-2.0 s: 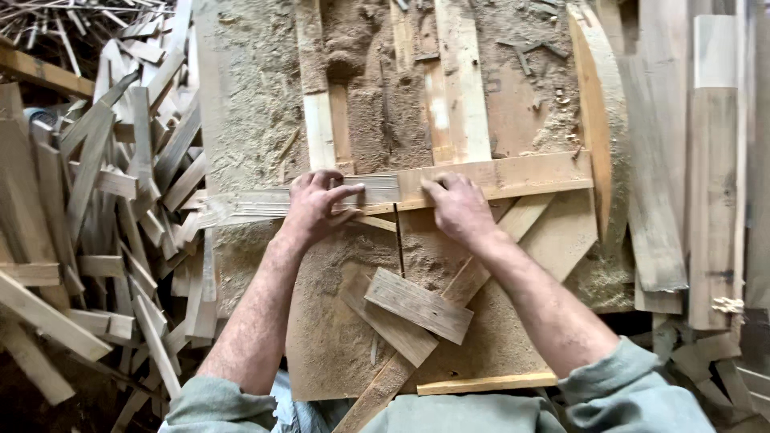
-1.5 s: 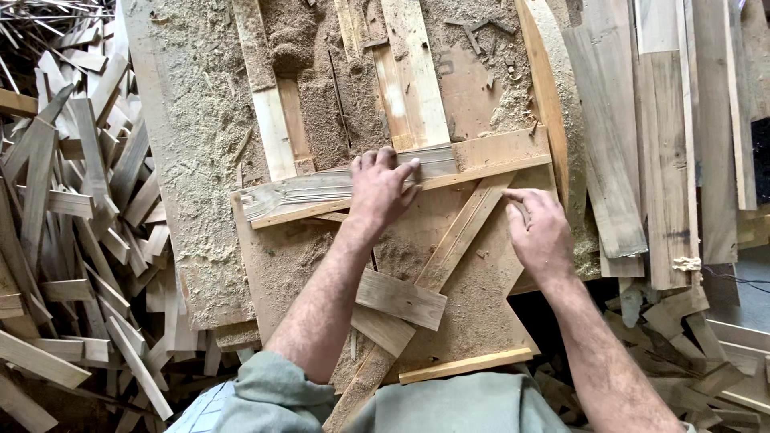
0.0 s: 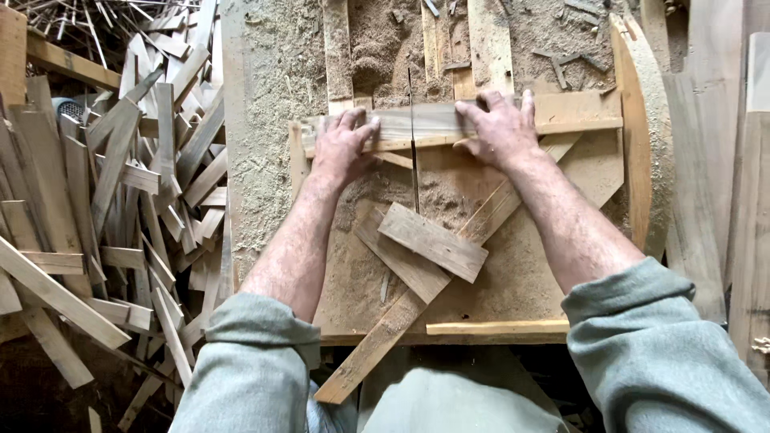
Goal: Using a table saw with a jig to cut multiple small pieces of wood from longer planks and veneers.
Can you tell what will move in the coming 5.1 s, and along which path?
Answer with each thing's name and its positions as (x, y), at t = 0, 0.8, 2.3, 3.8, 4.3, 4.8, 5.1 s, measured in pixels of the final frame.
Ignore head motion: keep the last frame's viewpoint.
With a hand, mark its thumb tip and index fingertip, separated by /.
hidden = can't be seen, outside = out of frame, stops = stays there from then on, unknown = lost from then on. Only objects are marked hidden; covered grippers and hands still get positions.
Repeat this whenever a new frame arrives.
wooden crosscut sled jig: (455, 216) (455, 283) (458, 243) (439, 277) stops
short grey grained plank: (403, 124) (366, 207) (455, 143) hidden hidden hidden hidden
stack of small wood pieces: (423, 249) (423, 249) (423, 249) (415, 305) (406, 329) outside outside
left hand: (379, 166)/(379, 127) (375, 220)/(373, 196) (362, 182)/(354, 175) (374, 316)/(360, 319) (400, 352)/(390, 342) outside outside
right hand: (463, 147)/(458, 108) (502, 328)/(499, 314) (464, 166)/(445, 135) (428, 313)/(431, 282) (408, 354)/(408, 320) outside outside

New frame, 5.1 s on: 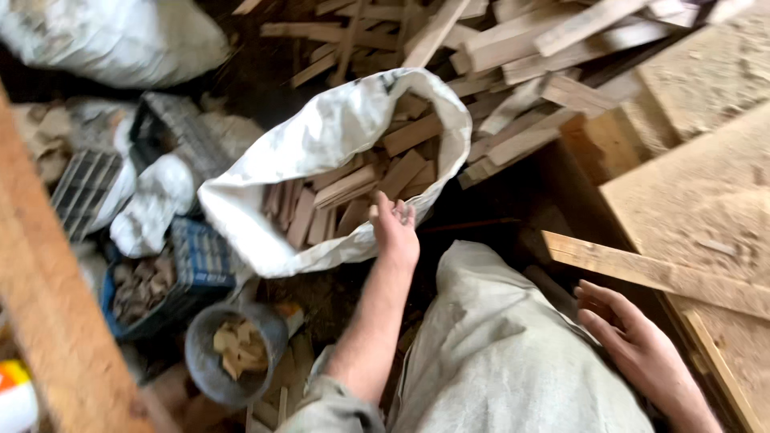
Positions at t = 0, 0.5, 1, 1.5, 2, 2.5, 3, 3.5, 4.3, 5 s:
left hand: (376, 195)/(387, 203) (589, 195)/(600, 190) (608, 265)/(611, 263) (654, 285)/(663, 280) outside outside outside outside outside outside
right hand: (582, 316)/(576, 286) (677, 430)/(683, 401) (643, 375)/(649, 353) outside outside outside outside outside outside outside

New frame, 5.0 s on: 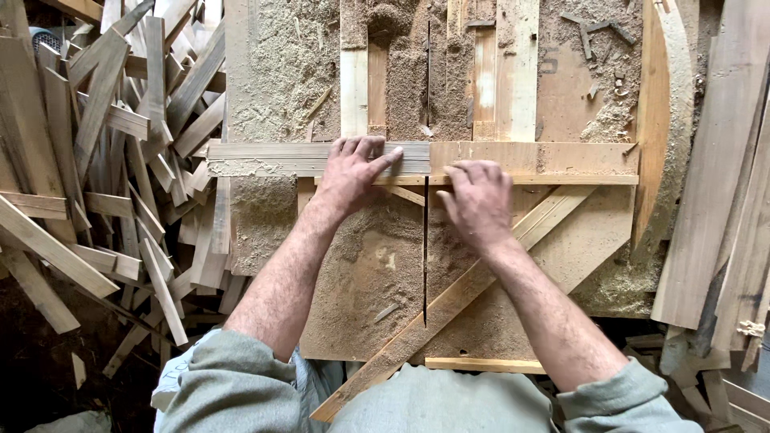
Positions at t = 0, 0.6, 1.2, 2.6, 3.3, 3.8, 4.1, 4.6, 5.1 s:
wooden crosscut sled jig: (463, 253) (466, 204) (466, 221) (465, 215) (466, 232) (461, 251) (461, 251) (469, 218) (469, 174)
pale plank with a rough, dusty end: (319, 159) (319, 110) (319, 130) (419, 123) (372, 137) (459, 159) (472, 158) (473, 126) (475, 71)
small pale grained wood piece: hidden hidden hidden hidden (478, 138) (382, 310) stops
left hand: (384, 197)/(399, 154) (383, 155)/(398, 114) (378, 172)/(396, 121) (367, 162)/(380, 122) (369, 178)/(380, 138) (463, 183)/(468, 163) (471, 181)/(483, 161) (373, 161)/(370, 139) (365, 93)/(359, 96)
right hand: (450, 191)/(449, 172) (489, 144)/(492, 131) (486, 150)/(492, 148) (483, 152)/(482, 110) (486, 147)/(490, 123) (482, 276)/(486, 267) (485, 201)/(488, 151) (481, 155)/(472, 117) (481, 108)/(469, 71)

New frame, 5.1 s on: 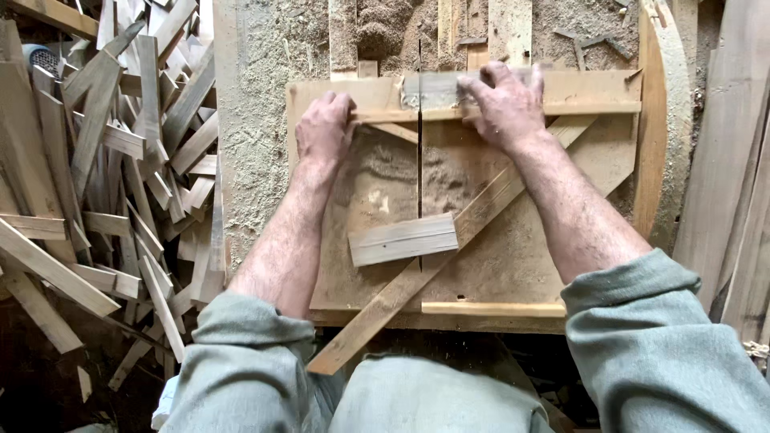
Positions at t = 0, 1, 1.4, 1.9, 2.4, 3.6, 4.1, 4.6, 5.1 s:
wooden crosscut sled jig: (460, 192) (452, 284) (452, 284) (452, 284) (452, 284) (452, 284) (452, 284) (459, 233) (458, 208)
pale plank with a rough, dusty end: (463, 89) (445, 323) (425, 322) stops
long grey-brown plank: (718, 156) (718, 156) (704, 161) (747, 232) (224, 174) (210, 184) (214, 187) (215, 149) (206, 120)
left hand: (352, 111)/(346, 115) (451, 316)/(436, 301) (463, 334)/(454, 324) (496, 351)/(488, 335) (283, 230)/(270, 195) (246, 203)/(234, 207) (376, 219)/(388, 185) (381, 180)/(392, 145) (377, 153)/(392, 112)
right hand: (471, 124)/(457, 88) (719, 198)/(714, 157) (637, 310)/(693, 286) (701, 385)/(719, 316) (481, 302)/(468, 287) (403, 227)/(399, 194) (440, 216)/(442, 188) (493, 173)/(497, 161) (488, 142)/(495, 131)

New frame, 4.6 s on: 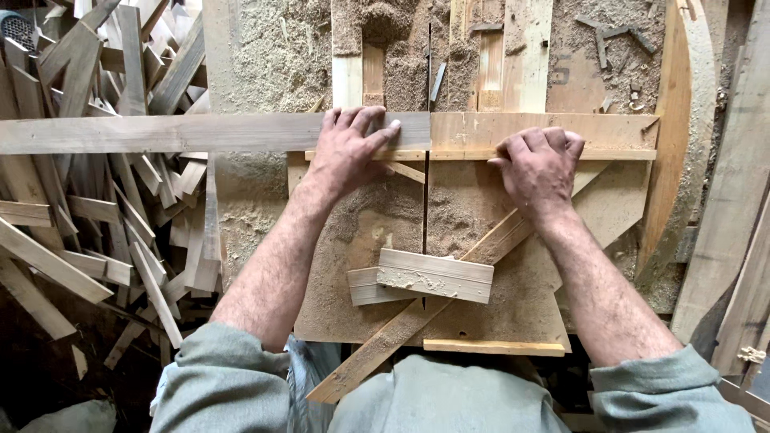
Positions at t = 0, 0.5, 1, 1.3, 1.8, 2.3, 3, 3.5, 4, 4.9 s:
wooden crosscut sled jig: (464, 229) (463, 201) (455, 271) (455, 271) (455, 271) (461, 215) (461, 271) (453, 273) (453, 273) (463, 186)
long grey-brown plank: (205, 132) (192, 101) (239, 180) (297, 175) (305, 176) (291, 118) (245, 184) (323, 181) (343, 182) (346, 80)
small smooth wood piece: hidden hidden hidden hidden hidden hidden (478, 177) (415, 366) stops
left hand: (382, 169)/(395, 132) (378, 139)/(395, 95) (429, 203)/(433, 168) (490, 198)/(498, 167) (421, 210)/(425, 168) (362, 154)/(374, 116) (360, 214)/(374, 180) (456, 203)/(463, 179) (465, 204)/(473, 178) (367, 122)/(376, 76)
right hand: (500, 163)/(505, 151) (496, 130)/(503, 119) (536, 247)/(531, 239) (573, 267)/(570, 259) (476, 200)/(475, 153) (483, 139)/(480, 101) (485, 164)/(486, 151) (482, 305)/(481, 293) (479, 208)/(478, 170) (485, 111)/(478, 65)

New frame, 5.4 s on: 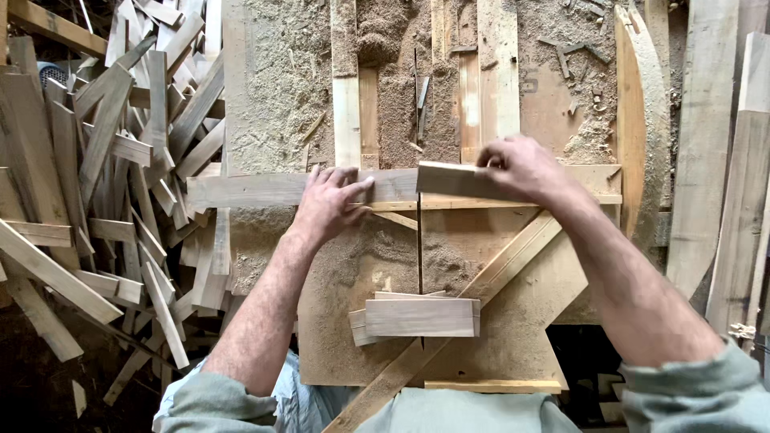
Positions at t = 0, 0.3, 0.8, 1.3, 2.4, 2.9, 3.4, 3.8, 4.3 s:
wooden crosscut sled jig: (457, 271) (457, 271) (457, 271) (456, 235) (456, 280) (456, 275) (456, 275) (457, 231) (456, 183)
long grey-brown plank: (303, 189) (357, 187) (400, 184) (399, 153) (351, 188) (447, 187) (444, 187) (444, 143) (441, 91)
small smooth wood piece: (472, 182) (441, 315) (440, 290) stops
small smooth wood piece: hidden hidden hidden hidden (453, 249) (427, 306) stops
left hand: (365, 212)/(372, 184) (425, 205)/(430, 181) (468, 198)/(469, 186) (378, 191)/(381, 151) (362, 213)/(366, 189) (458, 203)/(462, 189) (411, 232)/(405, 188) (383, 185)/(387, 152) (376, 124)/(383, 97)
right hand: (480, 176)/(483, 169) (457, 293)/(459, 283) (475, 218)/(478, 176) (477, 173)/(464, 135) (464, 246)/(460, 238) (511, 275)/(509, 261) (469, 210)/(465, 173) (472, 169)/(465, 130) (465, 117)/(460, 75)

